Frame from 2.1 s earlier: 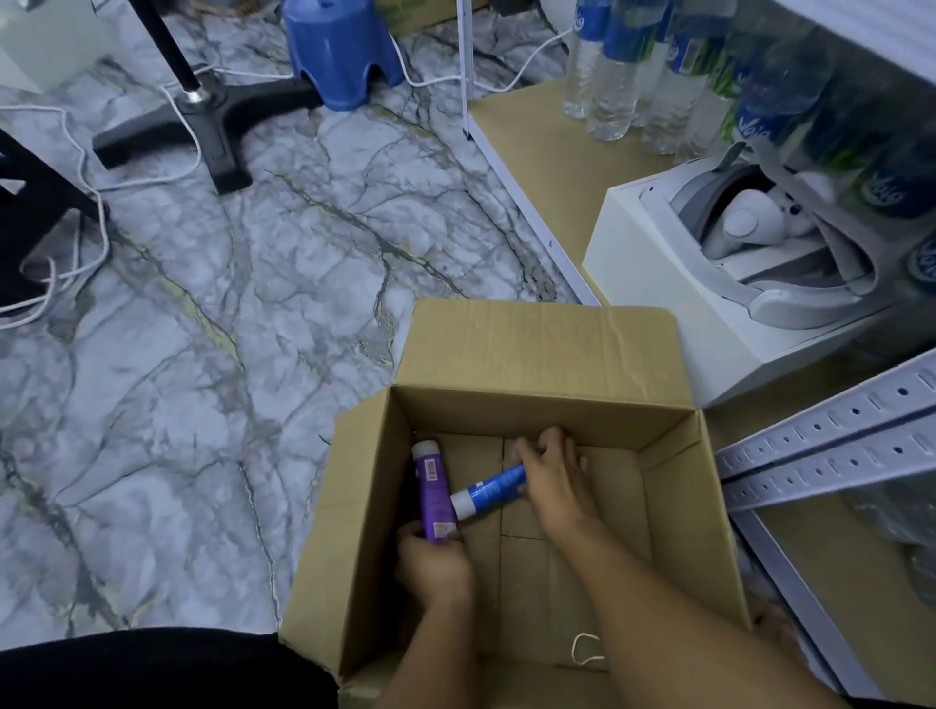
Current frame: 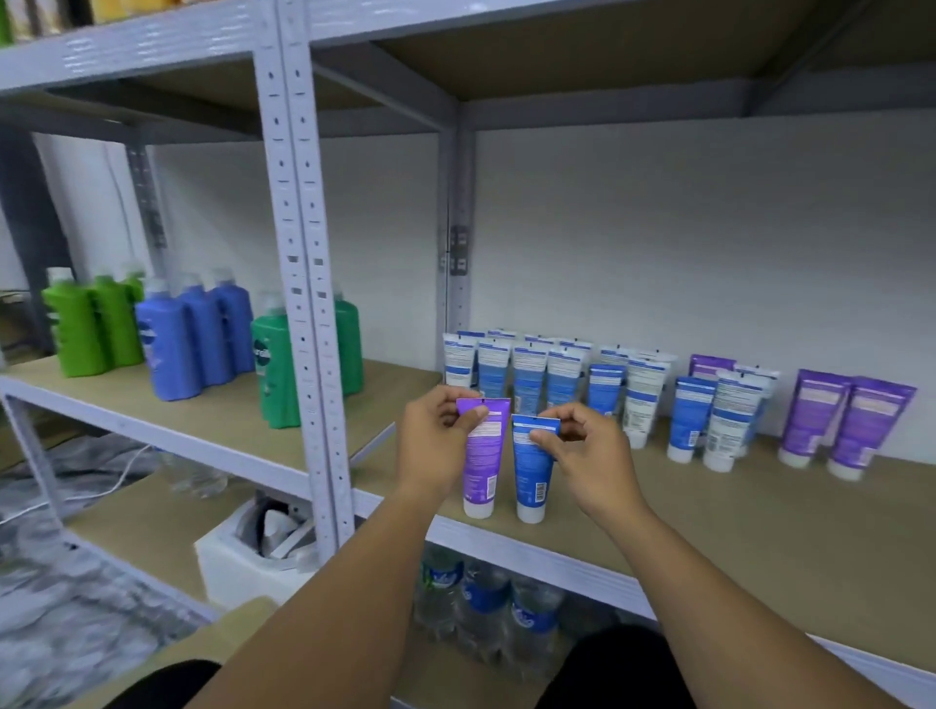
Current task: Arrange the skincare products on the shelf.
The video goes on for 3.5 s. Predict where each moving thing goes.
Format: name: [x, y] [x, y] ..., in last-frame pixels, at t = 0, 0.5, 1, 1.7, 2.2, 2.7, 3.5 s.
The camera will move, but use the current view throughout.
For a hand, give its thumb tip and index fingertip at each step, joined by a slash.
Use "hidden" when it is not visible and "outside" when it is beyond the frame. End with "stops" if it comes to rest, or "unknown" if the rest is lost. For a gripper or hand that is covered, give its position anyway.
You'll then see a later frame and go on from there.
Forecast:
small blue Safi tube: [534, 468] [544, 467] [722, 480] outside outside hidden hidden
right hand: [535, 431]/[541, 421] [536, 485]/[548, 451] [716, 497]/[727, 460] outside outside unknown

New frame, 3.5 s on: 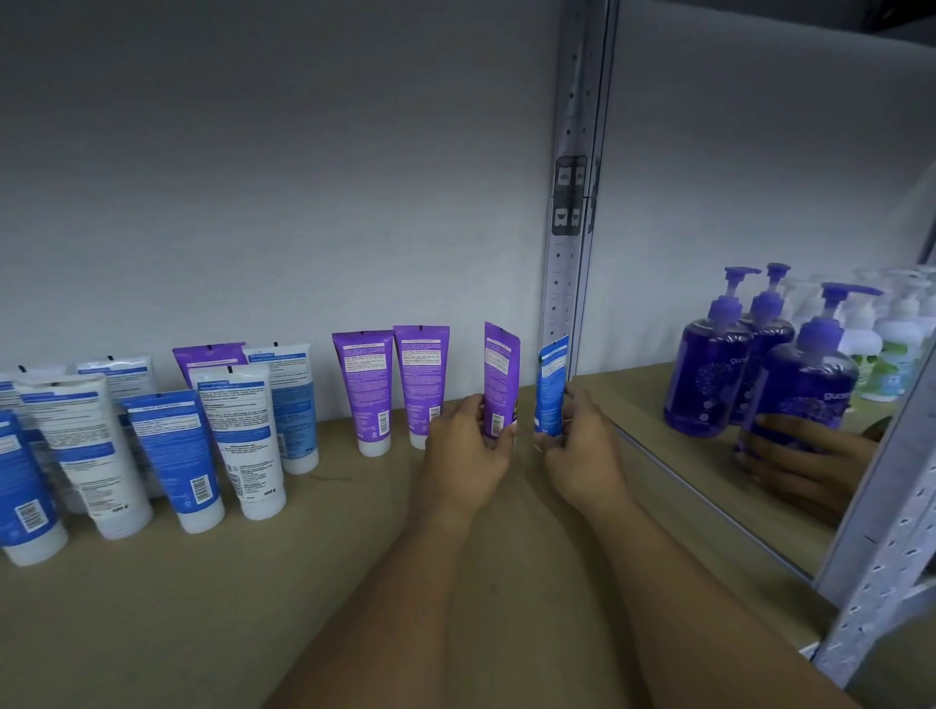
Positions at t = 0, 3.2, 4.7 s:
left hand: [519, 423]/[496, 400] [393, 419]/[368, 404] [402, 418]/[375, 401]

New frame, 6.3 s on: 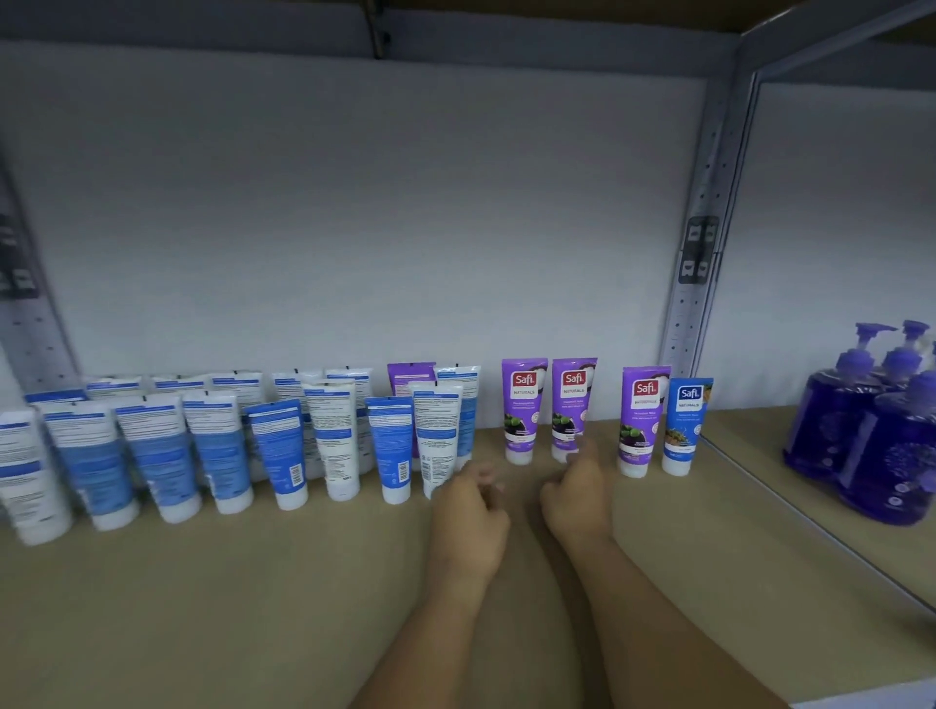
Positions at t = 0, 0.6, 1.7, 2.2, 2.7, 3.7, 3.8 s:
left hand: [493, 490]/[498, 471] [411, 484]/[385, 464] [412, 481]/[383, 445] [410, 475]/[391, 448] [409, 473]/[391, 445] [410, 480]/[408, 457] [409, 480]/[409, 456]

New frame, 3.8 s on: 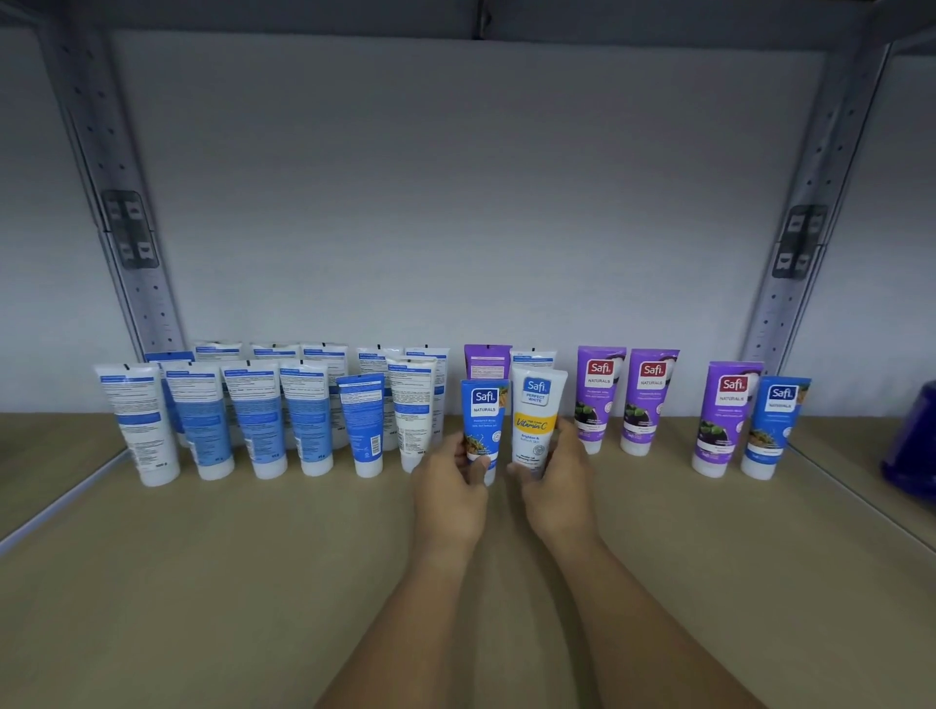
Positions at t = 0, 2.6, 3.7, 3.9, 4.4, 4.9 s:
left hand: [483, 459]/[483, 436] [382, 457]/[362, 433] [377, 450]/[364, 430] [369, 456]/[367, 435] [374, 456]/[375, 435] [375, 458]/[381, 435]

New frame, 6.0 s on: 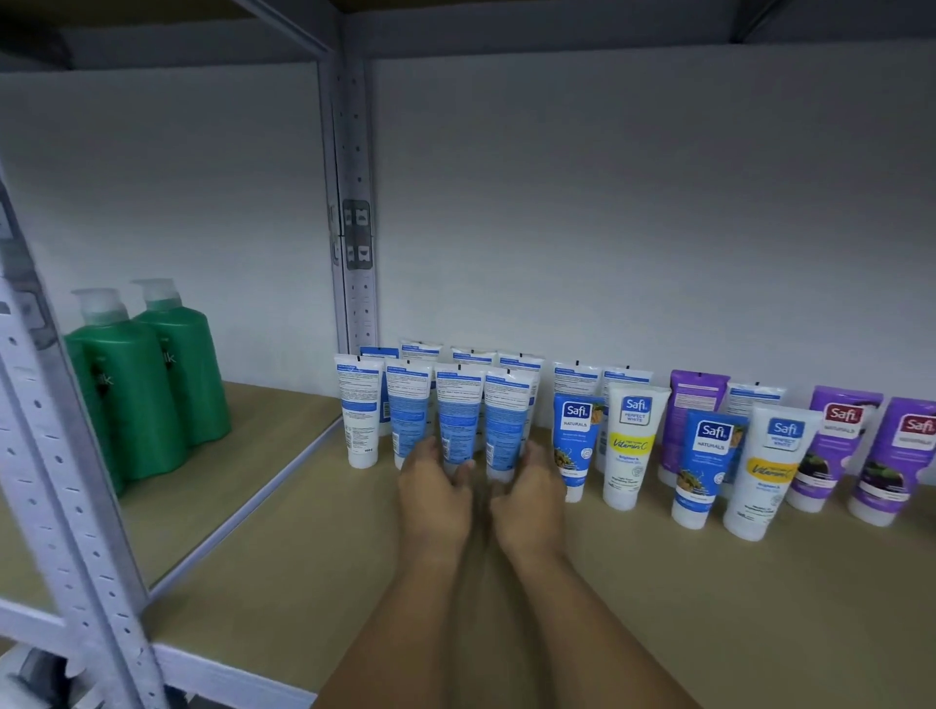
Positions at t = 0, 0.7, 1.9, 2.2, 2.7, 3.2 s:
right hand: [492, 481]/[512, 443] [497, 491]/[516, 440] [496, 475]/[518, 429] [490, 467]/[519, 431] [493, 459]/[522, 435] [498, 463]/[528, 432]

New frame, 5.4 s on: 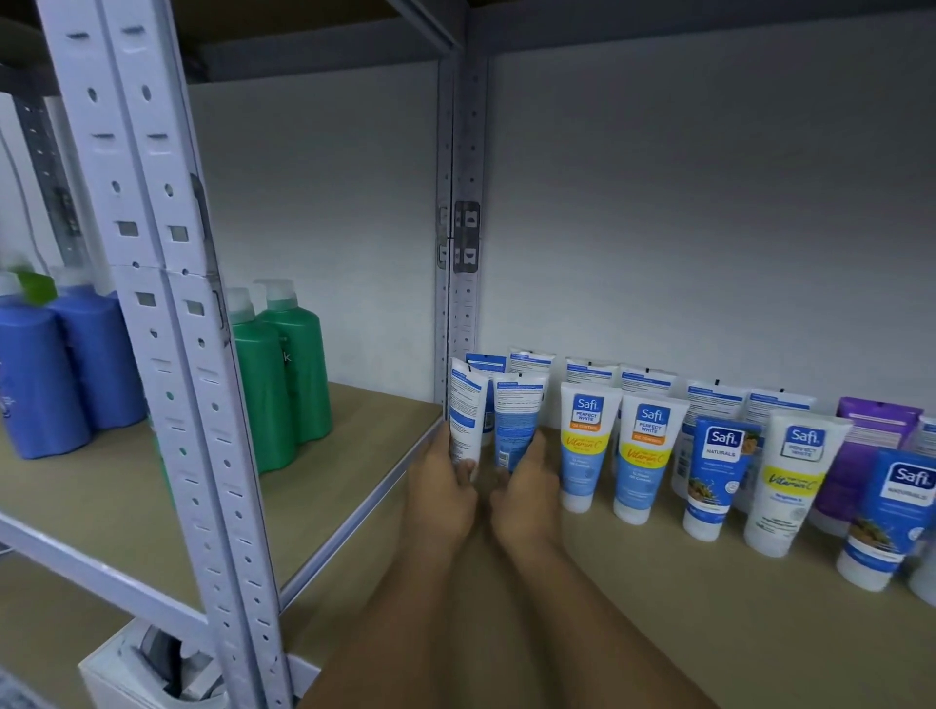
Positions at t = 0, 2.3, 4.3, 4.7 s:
white tube with orange-yellow band: [467, 417] [460, 423] [456, 435] [456, 435]
left hand: [466, 469]/[455, 428] [460, 454]/[455, 416] [496, 338]/[464, 336] [485, 355]/[474, 344]

